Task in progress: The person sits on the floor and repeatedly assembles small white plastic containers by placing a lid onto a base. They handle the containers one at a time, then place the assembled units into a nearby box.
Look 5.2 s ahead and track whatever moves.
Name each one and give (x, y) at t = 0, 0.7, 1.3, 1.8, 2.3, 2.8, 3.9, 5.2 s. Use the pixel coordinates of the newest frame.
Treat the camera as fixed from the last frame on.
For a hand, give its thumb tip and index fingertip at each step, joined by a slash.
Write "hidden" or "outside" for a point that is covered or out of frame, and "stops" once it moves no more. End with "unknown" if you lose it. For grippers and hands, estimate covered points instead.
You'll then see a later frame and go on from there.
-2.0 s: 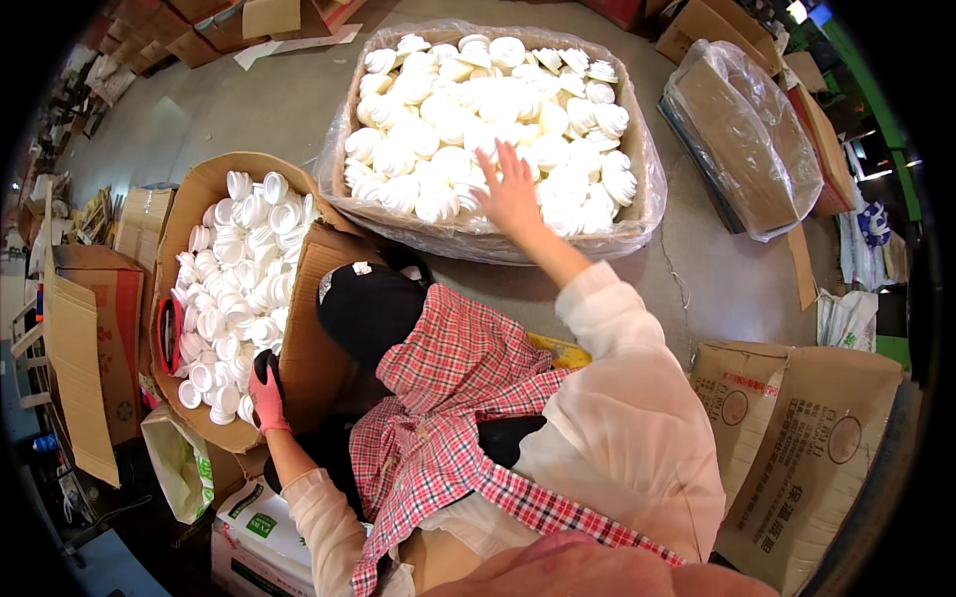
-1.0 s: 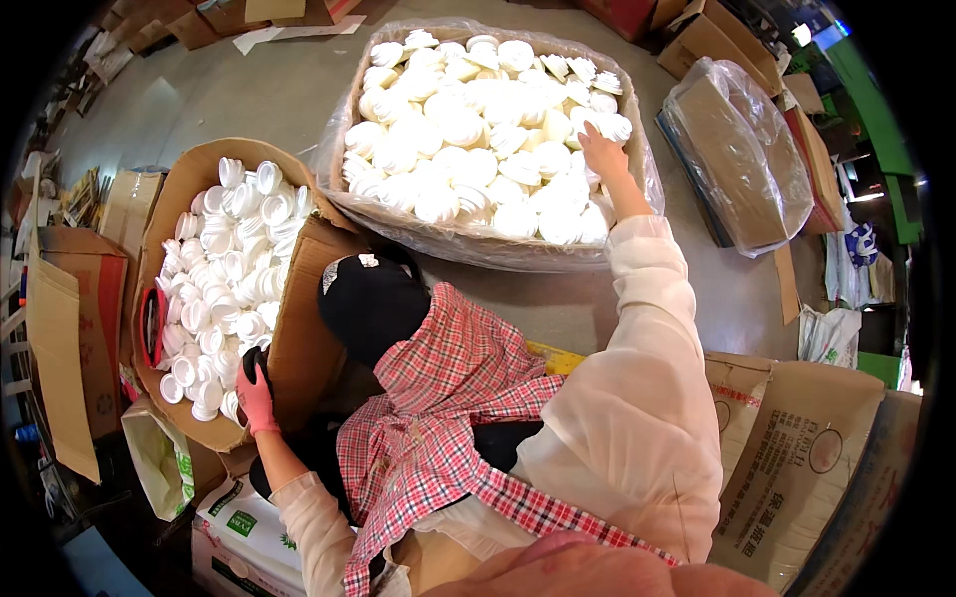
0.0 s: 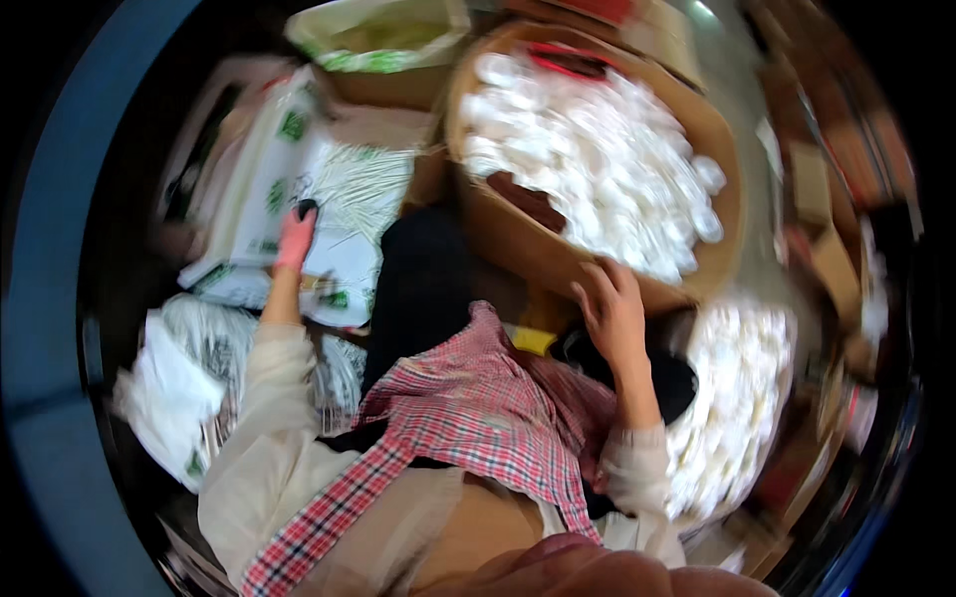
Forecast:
brown wiping cloth: (526, 200) (526, 200) (526, 200) (526, 200) (526, 200) (504, 188) (578, 236) (591, 188)
cream plastic container base: hidden hidden hidden hidden hidden (512, 143) (512, 143) (583, 150)
cream plastic container base: hidden hidden hidden (430, 151) (404, 148) (484, 113) (598, 161) hidden
left hand: (314, 208)/(306, 207) (231, 134)/(208, 131) (430, 163)/(430, 154) (427, 158)/(422, 150) (395, 141)/(384, 134) (483, 99)/(481, 79) (613, 175)/(613, 149) (575, 128)/(591, 153)
right hand: (582, 288)/(590, 266) (539, 230)/(542, 230) (534, 239)/(541, 239) (529, 241)/(536, 229) (521, 240)/(531, 227) (524, 203)/(534, 199) (589, 204)/(591, 198) (588, 180)/(590, 156)

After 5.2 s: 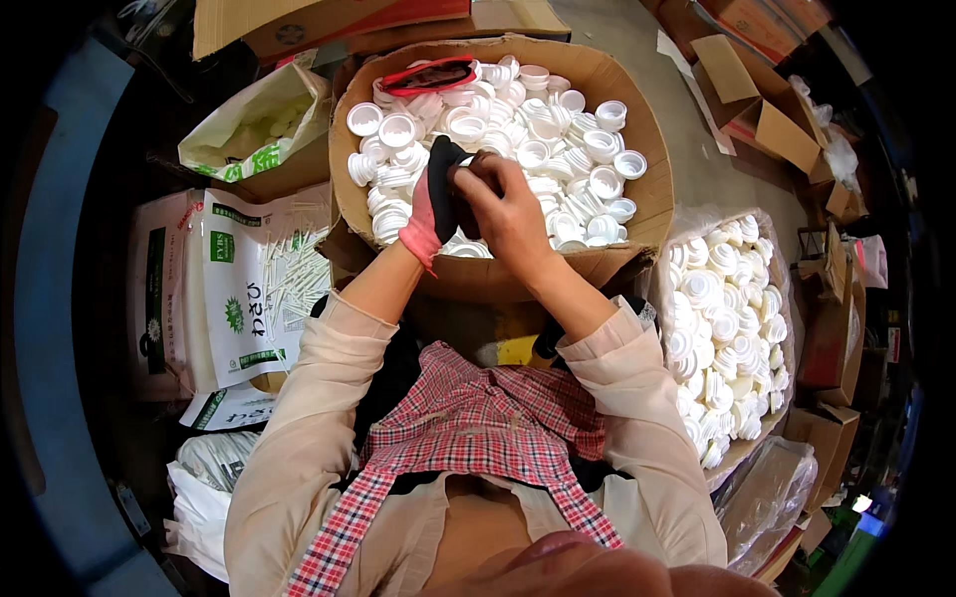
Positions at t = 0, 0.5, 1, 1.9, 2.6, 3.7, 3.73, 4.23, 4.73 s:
brown wiping cloth: (471, 206) (486, 188) (440, 194) (454, 233) stops
cream plastic container base: (465, 161) (474, 156) (365, 136) (413, 131) (473, 165) (465, 156) (468, 156) (466, 155) (724, 237)
white stepped plastic lid: hidden hidden hidden (514, 126) (487, 167) (476, 163) (477, 163) (474, 161) (727, 237)
left hand: (443, 147)/(469, 163) (456, 160)/(466, 152) (348, 129)/(368, 108) (348, 116)/(425, 100) (488, 183)/(489, 139) (446, 156)/(471, 118) (453, 160)/(471, 119) (477, 185)/(473, 138) (488, 166)/(501, 150)
right hand: (471, 196)/(460, 174) (481, 161)/(497, 156) (438, 189)/(445, 169) (514, 147)/(529, 121) (493, 195)/(496, 134) (466, 199)/(490, 141) (466, 200)/(489, 141) (471, 198)/(492, 138) (728, 246)/(740, 240)

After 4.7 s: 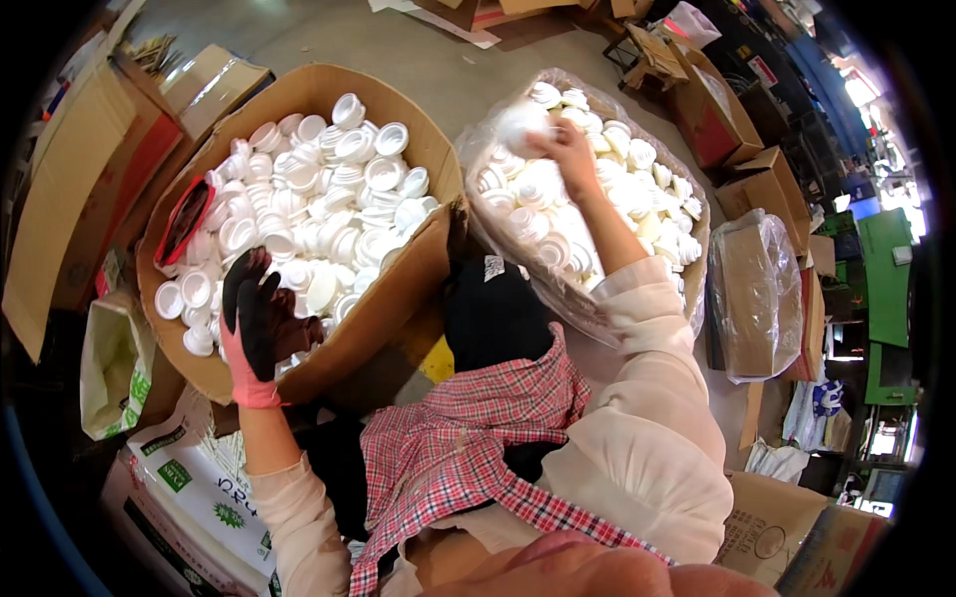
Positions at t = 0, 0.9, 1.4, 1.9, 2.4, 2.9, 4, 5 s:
cream plastic container base: (273, 251) (273, 251) (273, 258) (243, 273) (222, 280) (252, 276) (267, 266) (266, 274)
white stepped plastic lid: hidden hidden hidden hidden (257, 255) (239, 298) (238, 306) (242, 307)
left hand: (253, 285)/(256, 256) (232, 265)/(237, 249) (259, 301)/(242, 281) (203, 326)/(206, 290) (222, 321)/(198, 282) (254, 305)/(213, 281) (227, 318)/(229, 268) (241, 310)/(211, 275)
right hand: (529, 135)/(539, 119) (522, 100)/(526, 89) (323, 272)/(314, 271) (356, 287)/(353, 275) (274, 253)/(252, 205) (267, 321)/(222, 273) (250, 325)/(232, 261) (268, 331)/(225, 290)

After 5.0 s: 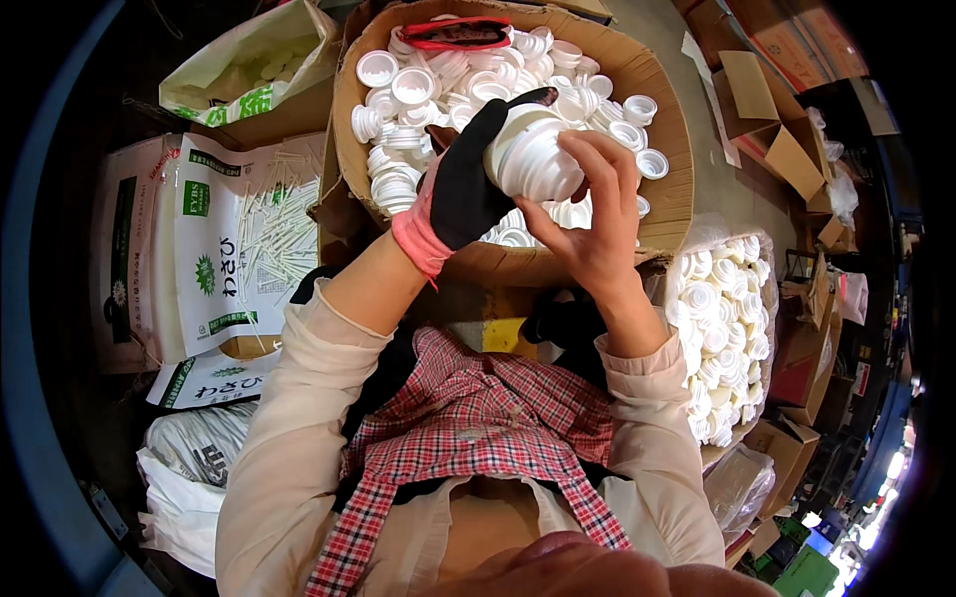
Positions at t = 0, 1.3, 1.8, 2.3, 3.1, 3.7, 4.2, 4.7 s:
cream plastic container base: (521, 148) (538, 154) (670, 258) (703, 452) (691, 440) hidden hidden hidden
white stepped plastic lid: (542, 160) (543, 165) (668, 259) (703, 452) (691, 440) hidden hidden hidden
left hand: (530, 158)/(542, 107) (544, 175)/(554, 130) (544, 183)/(552, 152) (519, 217)/(528, 199) (505, 222)/(518, 201) (499, 229)/(518, 205) (494, 226)/(512, 201) (484, 227)/(502, 200)
right hand: (530, 198)/(567, 138) (544, 198)/(554, 138) (659, 278)/(684, 246) (708, 449)/(710, 455) (700, 440)/(709, 441) (724, 380)/(749, 381) (742, 365)/(742, 382) (728, 418)/(732, 419)

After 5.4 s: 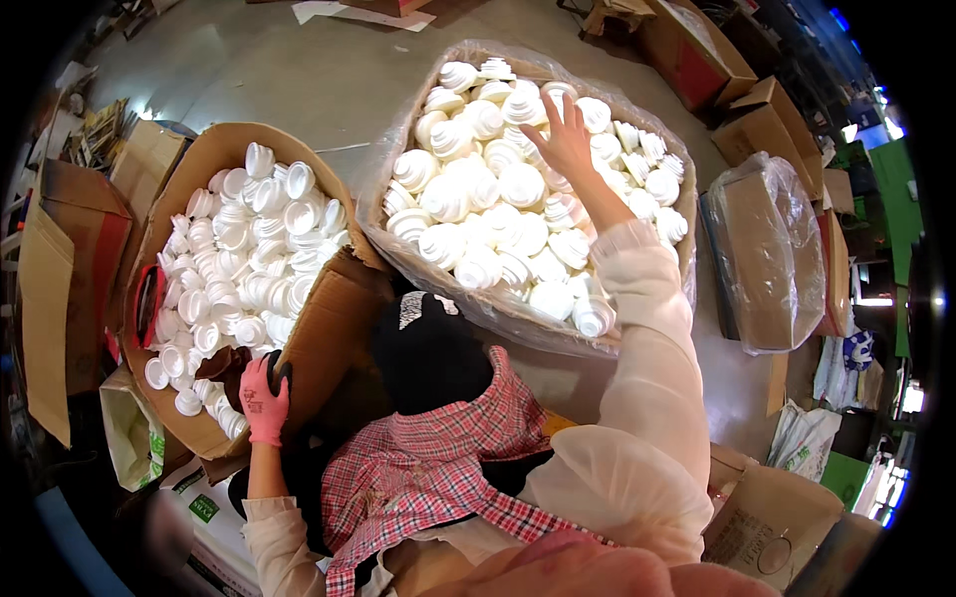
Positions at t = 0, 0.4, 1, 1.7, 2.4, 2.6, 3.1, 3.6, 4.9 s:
left hand: (282, 379)/(268, 356) (283, 383)/(268, 358) (286, 380)/(270, 356) (287, 380)/(272, 355) (288, 377)/(271, 353) (288, 378)/(271, 356) (293, 380)/(277, 356) (292, 380)/(275, 357) (230, 458)/(220, 462)
right hand: (527, 124)/(545, 92) (515, 119)/(529, 86) (571, 136)/(590, 110) (640, 174)/(648, 153) (543, 162)/(569, 137) (532, 150)/(560, 126) (562, 113)/(589, 90) (578, 122)/(603, 110) (272, 418)/(257, 397)

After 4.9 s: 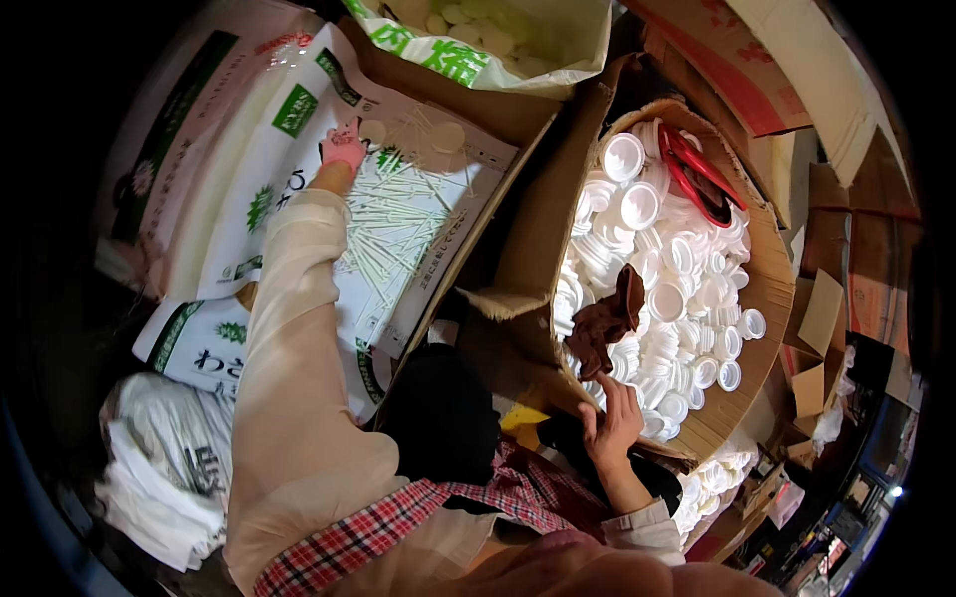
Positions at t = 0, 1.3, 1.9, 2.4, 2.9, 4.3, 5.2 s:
brown wiping cloth: (605, 322) (588, 307) (676, 392) (673, 374) (693, 364) (679, 362) (622, 339)
cream plastic container base: (372, 131) (612, 206) (696, 332) (689, 334) (708, 341) hidden (695, 345)
cream plastic container base: (445, 137) (643, 249) (676, 297) (702, 340) (702, 340) (723, 391) (704, 313)
left hand: (366, 144)/(355, 123) (617, 192)/(611, 148) (713, 344)/(733, 319) (699, 279)/(724, 335) (712, 350)/(717, 347) (720, 390)/(717, 363) (707, 325)/(711, 277)
right hand: (581, 400)/(603, 376) (617, 295)/(626, 288) (705, 387)/(724, 377) (664, 407)/(681, 402) (689, 378)/(706, 371) (665, 400)/(687, 393) (637, 356)/(651, 327)

